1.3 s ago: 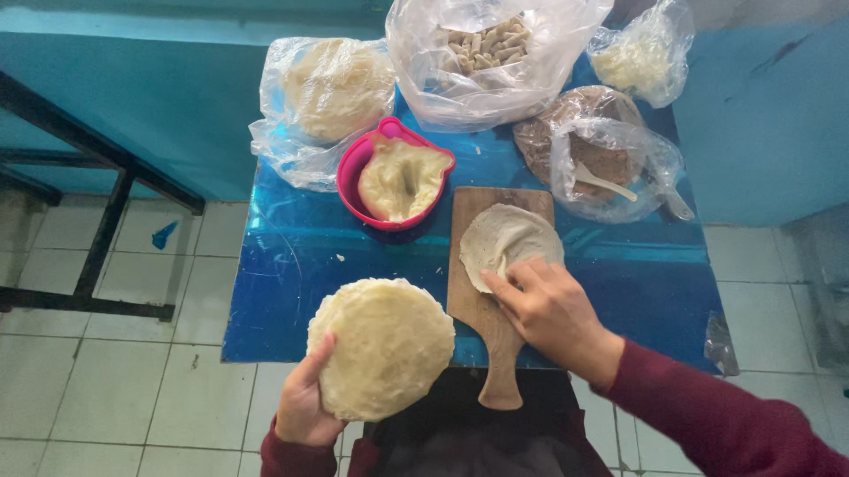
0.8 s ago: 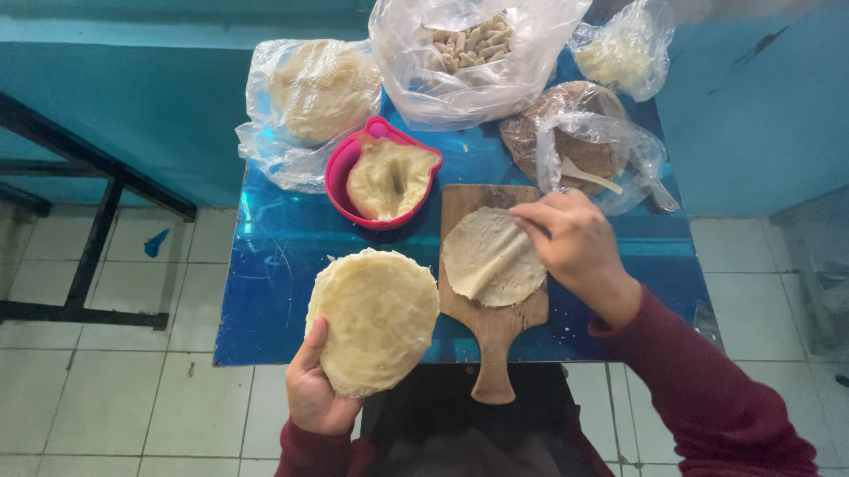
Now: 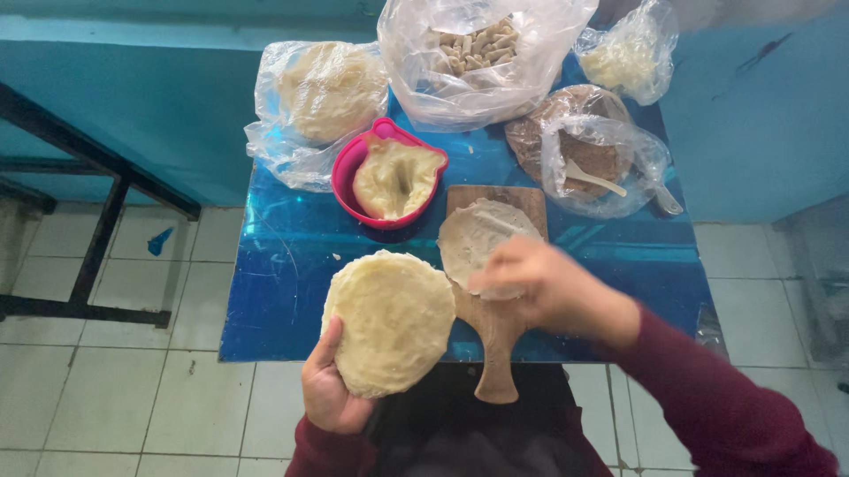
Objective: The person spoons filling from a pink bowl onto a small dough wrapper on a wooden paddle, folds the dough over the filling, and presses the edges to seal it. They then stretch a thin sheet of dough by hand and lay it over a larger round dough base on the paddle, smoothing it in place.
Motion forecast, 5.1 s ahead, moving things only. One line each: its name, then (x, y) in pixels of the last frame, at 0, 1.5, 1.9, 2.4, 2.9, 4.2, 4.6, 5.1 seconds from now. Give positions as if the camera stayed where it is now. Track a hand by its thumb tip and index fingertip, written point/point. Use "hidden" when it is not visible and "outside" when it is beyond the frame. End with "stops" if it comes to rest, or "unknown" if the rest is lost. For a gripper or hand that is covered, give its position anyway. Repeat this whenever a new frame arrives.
stack of round dough wrappers: (389, 322) (454, 272) (453, 271) (458, 276) (484, 303) (391, 342) stops
thin round dough wrapper: (487, 244) (520, 247) (520, 247) (520, 247) hidden hidden hidden hidden
thin round dough wrapper: hidden hidden (443, 271) (452, 259) (511, 265) (497, 250) (500, 258) (498, 265)
left hand: (330, 320)/(362, 290) (391, 277)/(441, 247) (400, 299)/(449, 262) (456, 310)/(463, 268) (451, 322)/(466, 272) (344, 370)/(366, 306) (344, 374)/(364, 309) (341, 374)/(361, 311)
right hand: (493, 309)/(472, 286) (520, 306)/(519, 291) (462, 321)/(462, 307) (466, 276)/(472, 256) (510, 215)/(510, 224) (486, 299)/(477, 284) (533, 230)/(538, 224) (464, 228)/(468, 224)

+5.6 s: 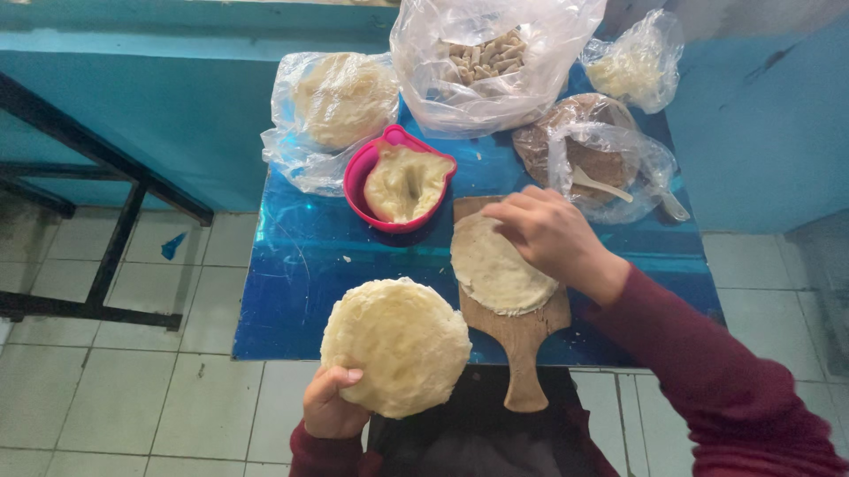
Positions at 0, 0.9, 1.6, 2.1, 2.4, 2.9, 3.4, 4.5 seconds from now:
stack of round dough wrappers: (395, 346) (486, 283) (488, 287) (498, 294) (507, 313) (485, 349) (403, 370) (456, 303)
thin round dough wrapper: (503, 262) (518, 238) (518, 238) (518, 238) (518, 238) (518, 238) (518, 238) hidden
thin round dough wrapper: hidden hidden (489, 280) (500, 276) (531, 282) (542, 287) (527, 173) (510, 249)
left hand: (351, 375)/(369, 313) (448, 306)/(483, 267) (484, 347)/(501, 295) (489, 316)/(507, 286) (488, 326)/(502, 286) (453, 360)/(472, 316) (362, 385)/(384, 341) (416, 331)/(457, 298)
right hand: (499, 234)/(490, 216) (495, 335)/(497, 318) (513, 332)/(514, 320) (500, 330)/(507, 303) (550, 251)/(544, 260) (547, 249)/(529, 252) (534, 204)/(523, 190) (482, 366)/(486, 346)

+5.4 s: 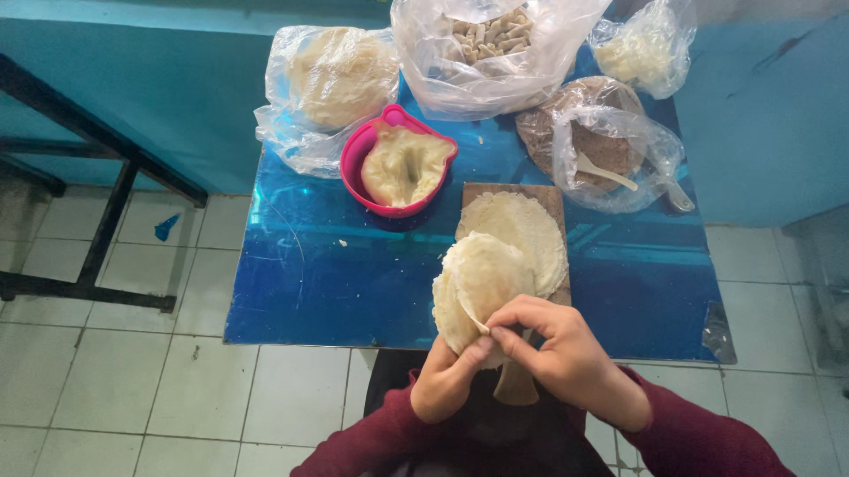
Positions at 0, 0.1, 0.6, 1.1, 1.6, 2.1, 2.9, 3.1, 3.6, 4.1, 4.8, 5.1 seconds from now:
stack of round dough wrappers: (480, 291) (480, 294) (483, 288) (489, 302) (526, 319) (493, 292) (485, 288) (482, 290) (483, 294) (476, 300) (399, 333) (360, 321)
thin round dough wrapper: hidden hidden hidden hidden hidden (490, 289) (486, 285) (486, 286) (490, 290) (495, 291) (543, 273) (534, 261)
left hand: (485, 342)/(492, 308) (479, 339)/(489, 310) (495, 326)/(506, 301) (474, 325)/(492, 306) (442, 328)/(436, 270) (442, 312)/(499, 282) (445, 331)/(497, 299) (449, 336)/(498, 302) (473, 348)/(483, 305) (486, 347)/(490, 302) (353, 344)/(374, 304) (320, 342)/(333, 300)
right hand: (500, 337)/(494, 332) (506, 330)/(498, 328) (493, 318)/(500, 292) (510, 322)/(498, 320) (579, 325)/(549, 289) (501, 349)/(510, 335) (486, 359)/(490, 337) (485, 356)/(488, 338) (505, 344)/(503, 337) (505, 321)/(499, 318) (595, 227)/(590, 228) (526, 229)/(513, 226)

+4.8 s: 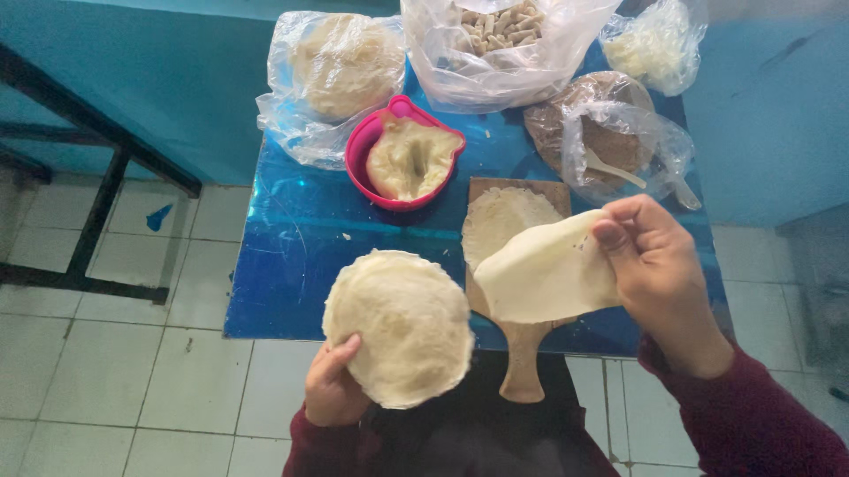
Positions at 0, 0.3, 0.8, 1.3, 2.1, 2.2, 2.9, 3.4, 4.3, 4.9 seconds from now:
stack of round dough wrappers: (399, 329) (360, 316) (366, 317) (454, 285) (471, 274) (469, 277) (457, 289) (467, 288) (316, 288) (335, 295)
thin round dough wrapper: (550, 270) (549, 257) (515, 248) (524, 237) (524, 237) (524, 237) (524, 237) (524, 237) (524, 237) hidden
thin round dough wrapper: hidden hidden hidden (457, 282) (491, 271) (489, 274) (488, 290) (502, 306) (621, 250) (514, 248)
left hand: (353, 339)/(374, 299) (320, 336)/(332, 294) (329, 336)/(343, 300) (396, 308)/(436, 272) (452, 323)/(479, 288) (454, 313)/(476, 289) (439, 312)/(457, 285) (444, 314)/(463, 282) (265, 308)/(289, 267) (285, 311)/(306, 275)
right hand: (601, 225)/(595, 226) (533, 226)/(519, 222) (523, 208)/(525, 204) (511, 252)/(525, 236) (486, 326)/(486, 317) (492, 316)/(489, 310) (530, 272)/(497, 268) (526, 281)/(501, 263) (606, 207)/(602, 211) (528, 220)/(507, 202)

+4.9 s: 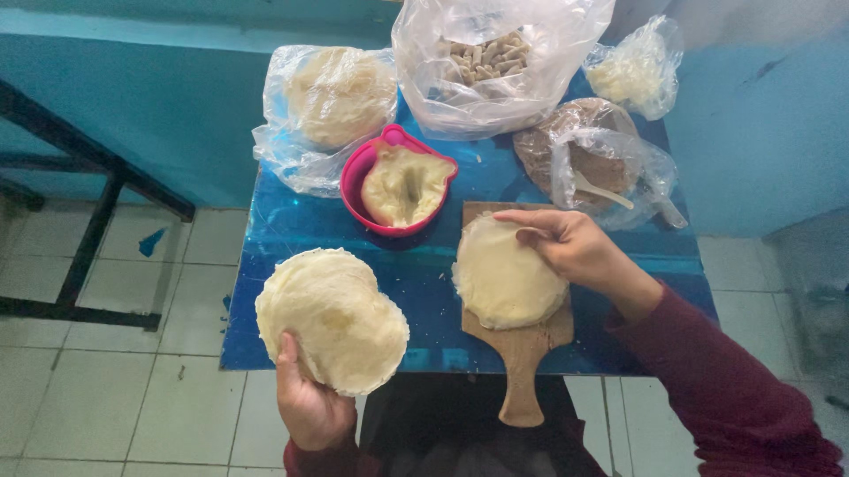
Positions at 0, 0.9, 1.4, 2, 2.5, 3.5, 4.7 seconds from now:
stack of round dough wrappers: (332, 319) (447, 287) (450, 297) (405, 324) (324, 320) (336, 323) (403, 314)
thin round dough wrapper: hidden (461, 288) (483, 299) (536, 285) (570, 246) (513, 269) (520, 263)
left hand: (281, 337)/(302, 299) (420, 332)/(463, 294) (429, 329)/(453, 295) (325, 334)/(367, 291) (255, 348)/(287, 301) (272, 340)/(303, 300) (344, 331)/(379, 292)
right hand: (521, 239)/(500, 222) (469, 337)/(470, 325) (465, 327)/(477, 291) (583, 236)/(570, 234) (557, 211)/(541, 206) (501, 233)/(497, 214) (496, 252)/(505, 242)

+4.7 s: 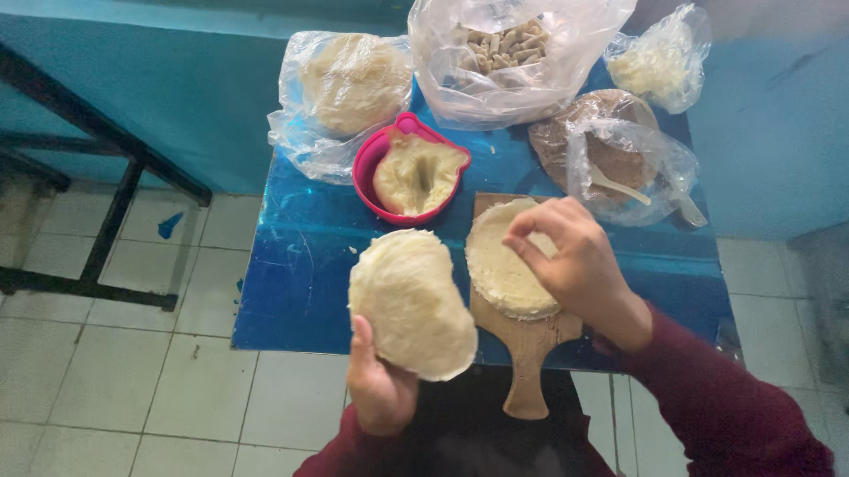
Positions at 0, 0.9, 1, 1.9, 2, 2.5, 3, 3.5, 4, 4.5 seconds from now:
stack of round dough wrappers: (411, 303) (469, 275) (467, 280) (466, 302) (468, 304) (473, 328) (423, 339) (337, 339) (343, 339) (388, 327)
thin round dough wrapper: hidden (473, 272) (474, 276) (477, 281) (476, 280) (484, 293) (512, 302) (562, 267) (519, 261) (516, 260)
left hand: (353, 318)/(388, 281) (453, 321)/(478, 287) (451, 320)/(474, 285) (459, 344)/(460, 286) (456, 345)/(461, 286) (450, 345)/(458, 288) (370, 348)/(399, 295) (294, 353)/(319, 297) (304, 353)/(320, 302) (348, 353)/(359, 303)
right hand: (507, 245)/(517, 236) (477, 346)/(479, 322) (481, 338)/(481, 320) (496, 312)/(490, 299) (496, 311)/(493, 301) (489, 290)/(492, 283) (538, 251)/(529, 260) (541, 238)/(530, 236) (520, 225)/(522, 221) (517, 228)/(525, 207)

